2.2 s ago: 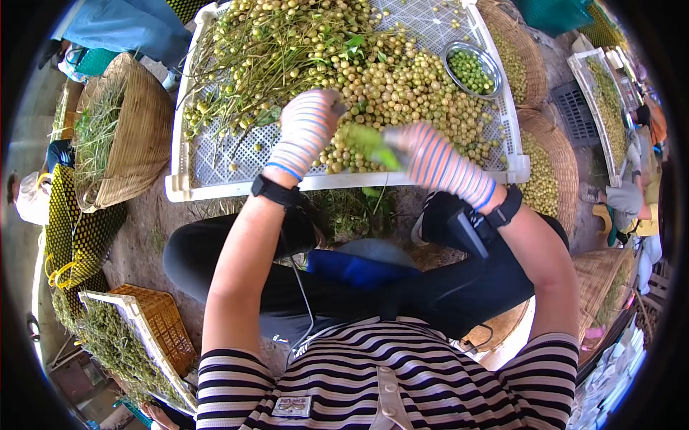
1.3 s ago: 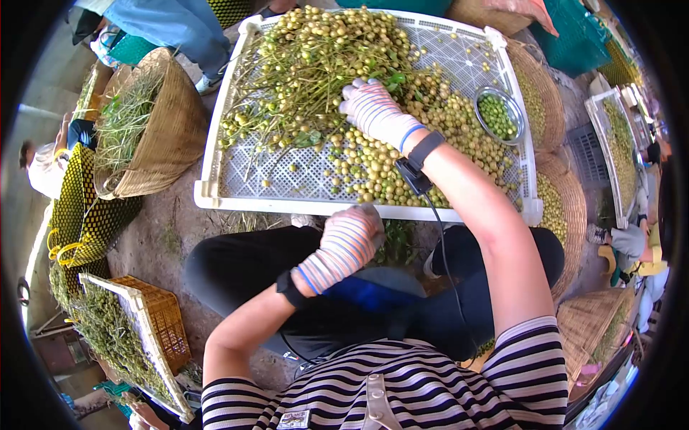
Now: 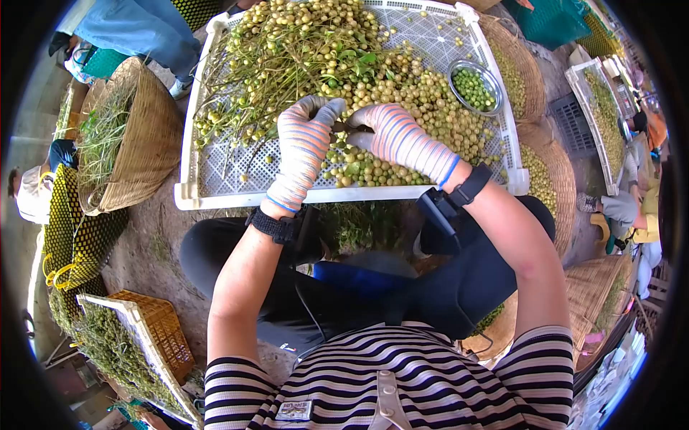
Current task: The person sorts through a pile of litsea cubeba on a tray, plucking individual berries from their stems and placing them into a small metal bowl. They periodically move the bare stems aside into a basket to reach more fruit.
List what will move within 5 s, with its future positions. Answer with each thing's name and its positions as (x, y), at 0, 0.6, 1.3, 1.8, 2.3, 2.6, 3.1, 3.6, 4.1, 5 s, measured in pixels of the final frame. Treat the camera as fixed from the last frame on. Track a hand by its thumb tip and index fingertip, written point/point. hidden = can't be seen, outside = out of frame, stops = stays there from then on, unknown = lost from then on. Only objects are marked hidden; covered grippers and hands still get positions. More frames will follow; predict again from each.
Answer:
short berry sprig: (344, 127) (334, 124) (339, 110) (360, 120) (360, 117) (366, 118) (362, 122) (364, 107) (365, 118) (361, 122)
left hand: (338, 104)/(337, 108) (321, 90)/(323, 97) (317, 90)/(328, 91) (336, 104)/(344, 101) (342, 104)/(351, 105) (348, 107)/(356, 108) (349, 107)/(354, 109) (339, 93)/(347, 91) (349, 101)/(357, 102) (350, 107)/(355, 108)
right hand: (352, 141)/(354, 128) (359, 151)/(345, 124) (382, 114)/(374, 123) (372, 117)/(371, 125) (371, 110)/(360, 122) (372, 112)/(364, 110) (371, 119)/(365, 124) (397, 101)/(381, 101) (380, 118)/(380, 129) (371, 141)/(378, 131)

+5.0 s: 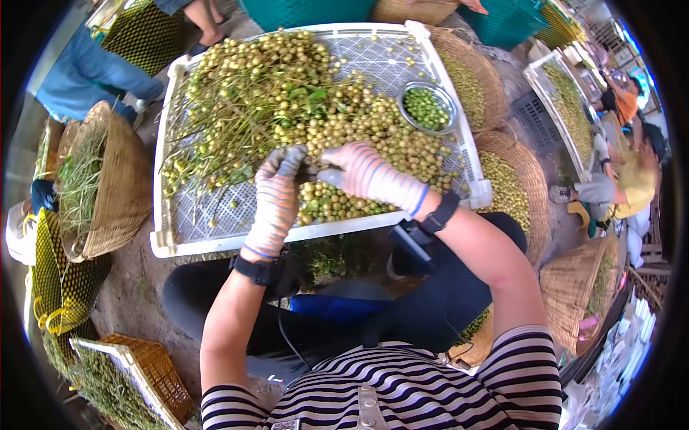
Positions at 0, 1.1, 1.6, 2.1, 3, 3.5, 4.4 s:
left hand: (298, 152)/(303, 151) (328, 247)/(337, 237) (231, 167)/(234, 165) (243, 167)/(249, 158) (266, 152)/(276, 158) (277, 160)/(281, 158) (258, 157)/(260, 155)
right hand: (322, 181)/(329, 169) (444, 110)/(451, 108) (355, 142)/(362, 133) (281, 165)/(278, 151) (298, 177)/(282, 199) (298, 175)/(291, 179) (306, 172)/(291, 184)

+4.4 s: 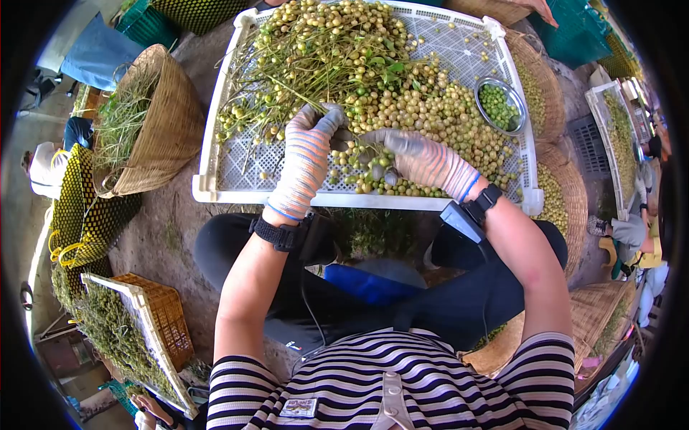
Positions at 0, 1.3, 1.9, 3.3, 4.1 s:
long thin berry stem: (318, 109) (292, 105) (293, 106) (290, 118) hidden
left hand: (337, 112)/(338, 112) (345, 119)/(349, 116) (346, 117)/(349, 115) (360, 144)/(364, 141) (379, 221)/(372, 222)
right hand: (387, 138)/(366, 148) (393, 115)/(380, 123) (365, 153)/(369, 154) (483, 79)/(483, 79) (434, 119)/(436, 116)

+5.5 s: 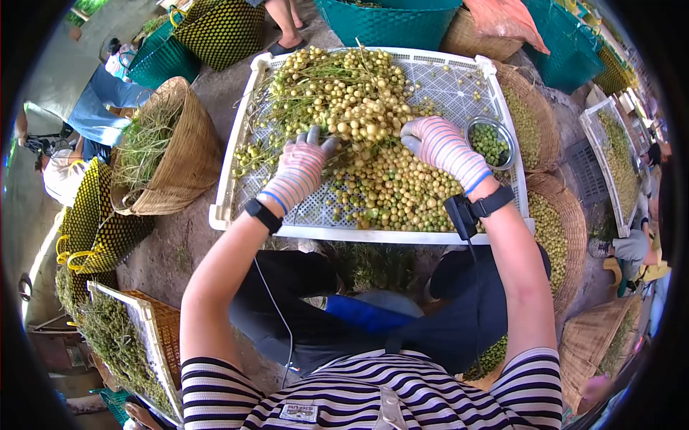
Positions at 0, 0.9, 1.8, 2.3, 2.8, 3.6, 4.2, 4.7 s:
left hand: (315, 166)/(333, 135) (339, 211)/(340, 190) (390, 137)/(363, 106) (385, 152)/(385, 152) (387, 174)/(384, 173) (382, 160)/(395, 179) (396, 186)/(394, 201) (399, 188)/(410, 181)
right hand: (407, 141)/(409, 138) (300, 161)/(312, 141) (379, 132)/(379, 116) (391, 112)/(405, 97) (389, 147)/(394, 159) (389, 175)/(389, 167) (439, 147)/(443, 151) (466, 169)/(472, 167)

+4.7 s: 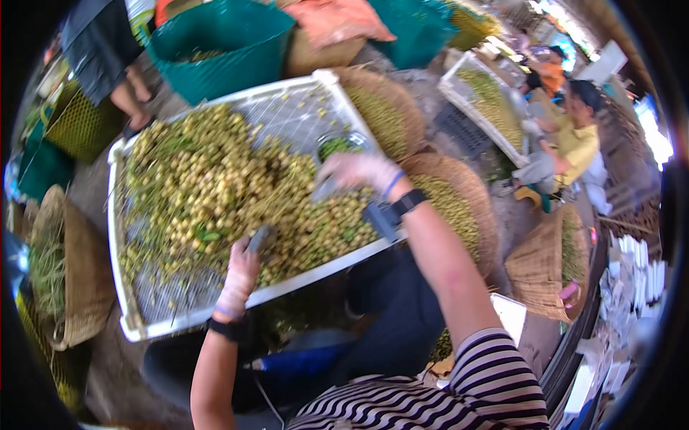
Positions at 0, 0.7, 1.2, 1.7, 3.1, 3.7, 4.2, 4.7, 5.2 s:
bunch of berry stems: hidden hidden (261, 208) (244, 200) (224, 208) (229, 204) (207, 206) (216, 211) (200, 219)
left hand: (262, 244)/(271, 231) (253, 221)/(270, 214) (249, 231)/(261, 238) (193, 221)/(204, 207) (233, 209)/(242, 205) (245, 206)/(252, 200) (204, 197)/(217, 189) (210, 209)/(220, 199) (185, 217)/(195, 205)
right hand: (319, 199)/(327, 191) (263, 241)/(271, 232) (272, 218)/(280, 202) (241, 171)/(250, 155) (248, 225)/(246, 217) (258, 211)/(272, 205) (254, 221)/(238, 190) (257, 207)/(255, 198) (237, 223)/(237, 213)

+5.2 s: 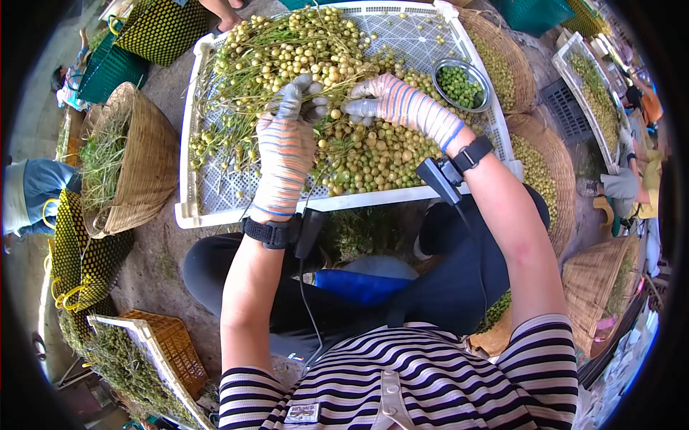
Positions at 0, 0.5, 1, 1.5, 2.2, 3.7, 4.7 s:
bunch of berry stems: (307, 99) (334, 194) hidden hidden hidden hidden hidden
berry branch with green leaves: hidden hidden (374, 60) (344, 80) (323, 86) (181, 114) hidden
left hand: (293, 89)/(306, 81) (351, 177)/(353, 188) (322, 116)/(321, 105) (368, 104)/(363, 93) (343, 95)/(339, 103) (193, 104)/(209, 95) (251, 114)/(258, 118)
right hand: (348, 113)/(347, 105) (348, 150)/(348, 145) (372, 52)/(371, 42) (351, 91)/(356, 80) (363, 111)/(365, 100) (344, 99)/(352, 91) (367, 49)/(369, 45)

